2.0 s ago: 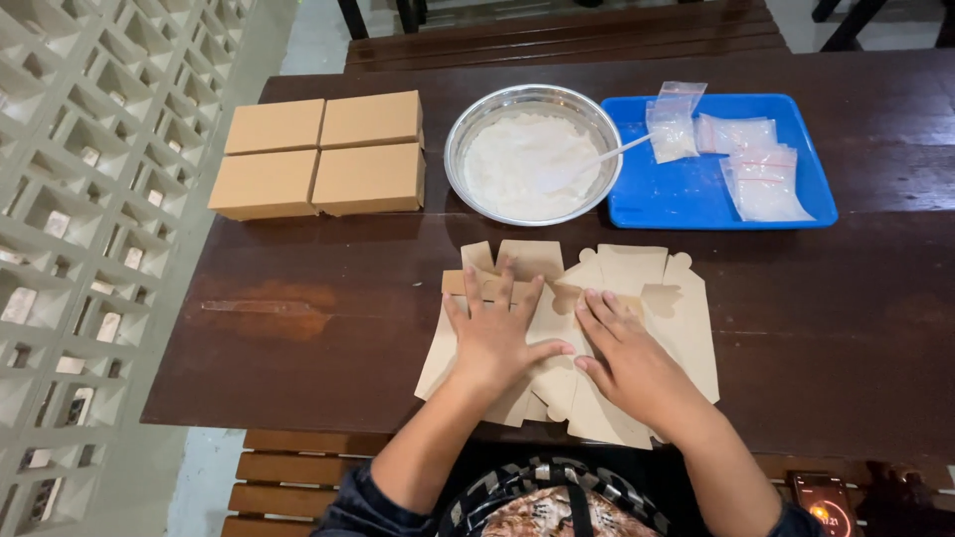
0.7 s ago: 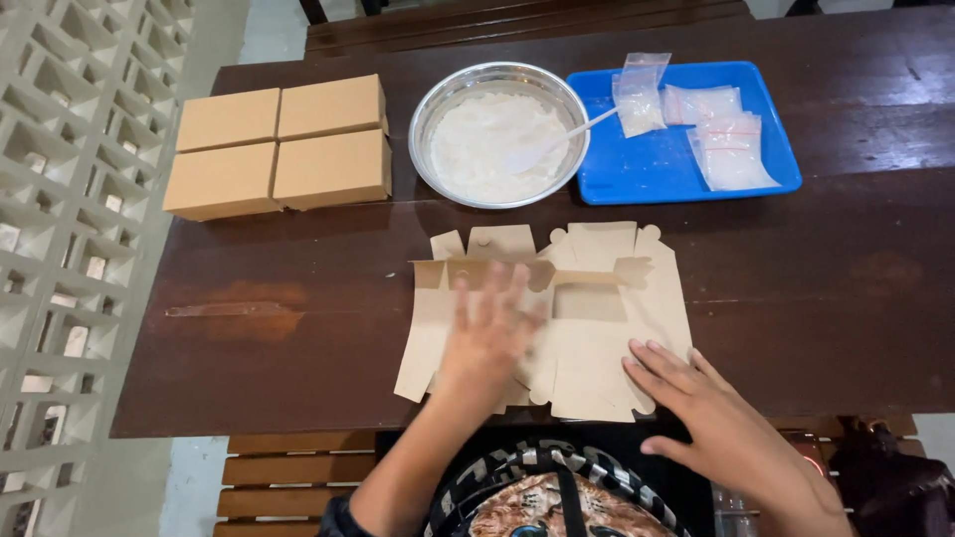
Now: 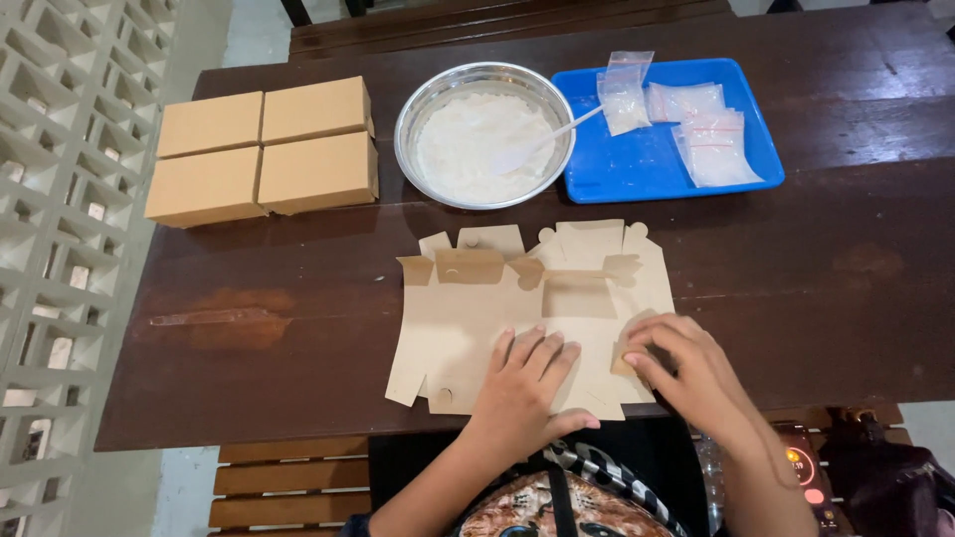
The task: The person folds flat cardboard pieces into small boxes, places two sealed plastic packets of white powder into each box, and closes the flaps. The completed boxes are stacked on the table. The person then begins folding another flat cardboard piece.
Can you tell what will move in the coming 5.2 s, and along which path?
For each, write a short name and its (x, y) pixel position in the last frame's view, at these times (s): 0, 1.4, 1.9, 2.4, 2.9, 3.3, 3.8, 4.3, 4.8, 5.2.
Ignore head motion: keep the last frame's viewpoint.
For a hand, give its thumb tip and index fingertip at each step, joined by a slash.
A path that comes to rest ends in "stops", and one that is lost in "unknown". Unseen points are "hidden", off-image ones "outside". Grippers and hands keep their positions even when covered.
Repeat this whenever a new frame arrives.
left hand: (600, 426)/(571, 348) (566, 353)/(566, 331) (563, 358)/(552, 353) (547, 427)/(548, 346) (561, 390)/(552, 328) (556, 390)/(553, 329) (555, 368)/(551, 327) (544, 351)/(541, 320) (534, 347)/(539, 319) (506, 384)/(513, 333)
right hand: (627, 358)/(627, 357) (634, 367)/(655, 304) (638, 416)/(594, 368) (605, 420)/(595, 375) (578, 417)/(607, 341) (548, 419)/(554, 347) (587, 409)/(597, 335) (576, 408)/(588, 333) (553, 421)/(560, 348) (539, 424)/(551, 355)

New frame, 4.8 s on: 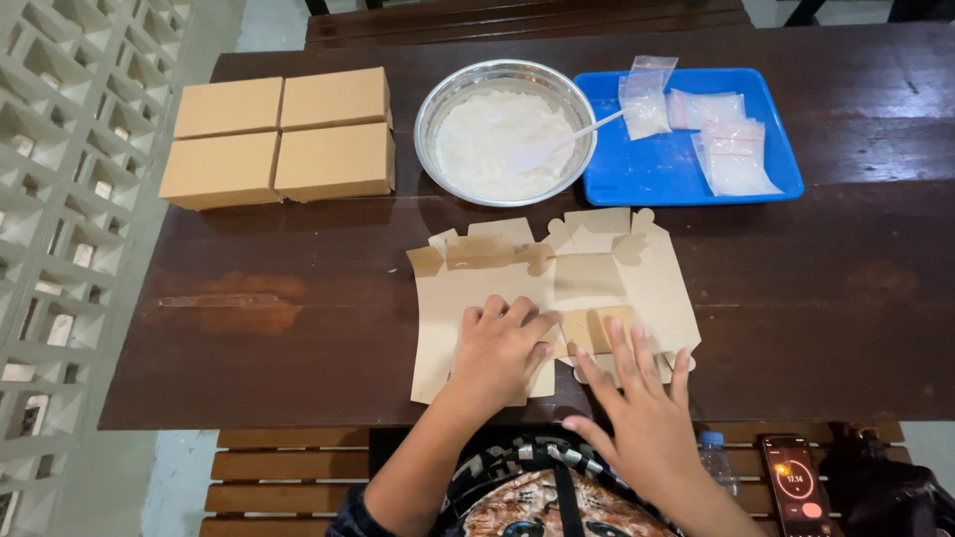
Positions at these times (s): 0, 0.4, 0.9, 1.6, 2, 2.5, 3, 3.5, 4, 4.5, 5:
left hand: (547, 346)/(554, 317) (519, 381)/(527, 330) (502, 419)/(494, 345) (494, 351)/(486, 332) (494, 351)/(492, 349) (467, 363)/(491, 352) (472, 347)/(483, 342) (447, 344)/(481, 340) (456, 438)/(432, 349) (449, 426)/(433, 354) (445, 395)/(433, 353)
right hand: (564, 421)/(575, 348) (548, 423)/(565, 354) (529, 432)/(524, 360) (560, 426)/(576, 348) (555, 431)/(572, 364) (534, 426)/(538, 356) (514, 440)/(507, 367) (477, 433)/(458, 372) (503, 448)/(505, 363) (498, 432)/(522, 360) (467, 443)/(459, 372)

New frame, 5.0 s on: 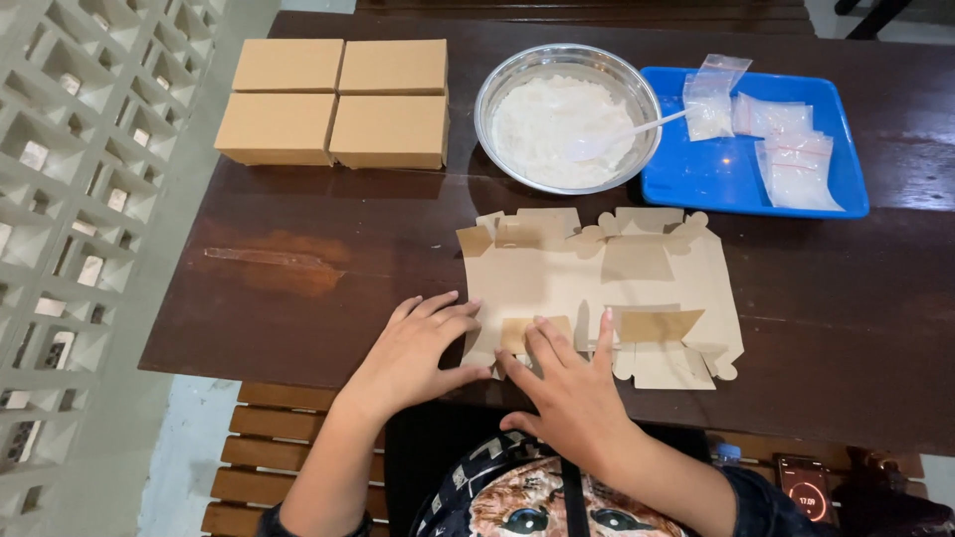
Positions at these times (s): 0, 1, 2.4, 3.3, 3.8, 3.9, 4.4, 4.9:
left hand: (488, 374)/(477, 332) (487, 325)/(480, 321) (478, 319)/(480, 320) (500, 341)/(509, 332) (497, 352)/(510, 331) (494, 350)/(509, 343) (503, 358)/(496, 355) (498, 351)/(504, 339)
right hand: (502, 424)/(503, 355) (484, 423)/(469, 349) (483, 424)/(474, 349) (535, 422)/(537, 353) (564, 414)/(575, 350) (559, 413)/(570, 350) (512, 422)/(510, 360) (489, 406)/(508, 357)

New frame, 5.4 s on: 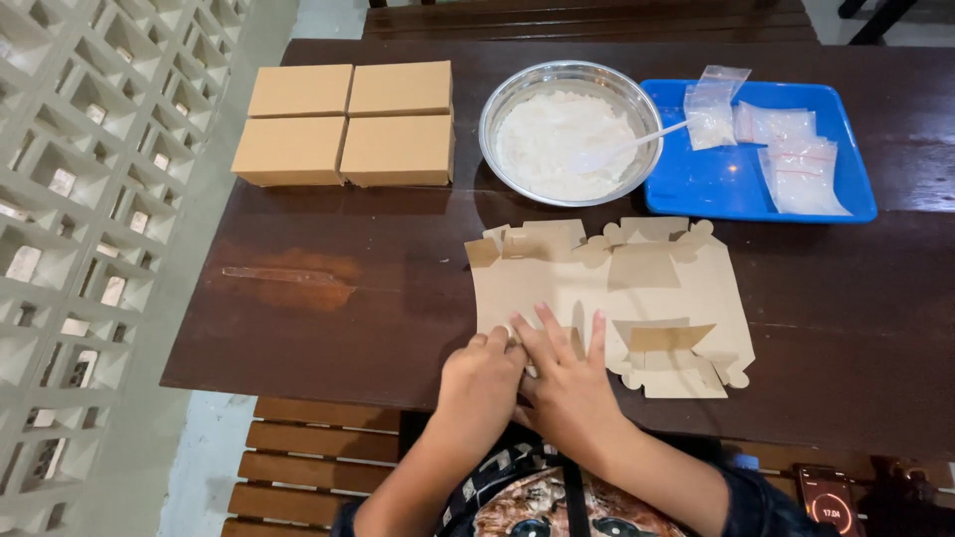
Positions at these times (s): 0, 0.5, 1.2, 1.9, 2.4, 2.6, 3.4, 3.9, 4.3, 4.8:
left hand: (510, 369)/(516, 344) (517, 366)/(521, 362) (525, 371)/(522, 362) (528, 359)/(524, 355) (536, 366)/(527, 354) (542, 368)/(525, 347) (574, 389)/(560, 345) (576, 390)/(568, 343) (593, 406)/(600, 344) (595, 411)/(601, 347)
right hand: (506, 405)/(506, 362) (562, 421)/(559, 368) (550, 417)/(550, 361) (509, 395)/(512, 335) (524, 410)/(529, 355) (541, 418)/(541, 360) (642, 415)/(639, 391) (597, 406)/(611, 353) (600, 408)/(607, 353) (644, 382)/(653, 337)

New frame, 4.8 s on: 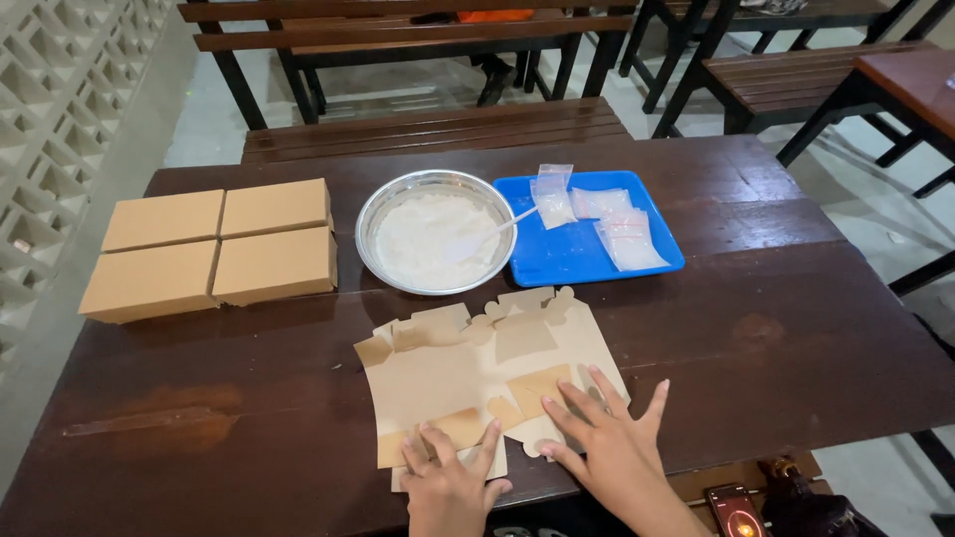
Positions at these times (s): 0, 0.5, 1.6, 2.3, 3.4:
left hand: (512, 488)/(500, 422) (518, 496)/(496, 423) (534, 516)/(498, 425) (563, 514)/(531, 407) (567, 505)/(530, 409)
right hand: (542, 447)/(542, 401) (536, 450)/(552, 388) (519, 492)/(517, 413) (540, 443)/(533, 412) (594, 430)/(583, 410)

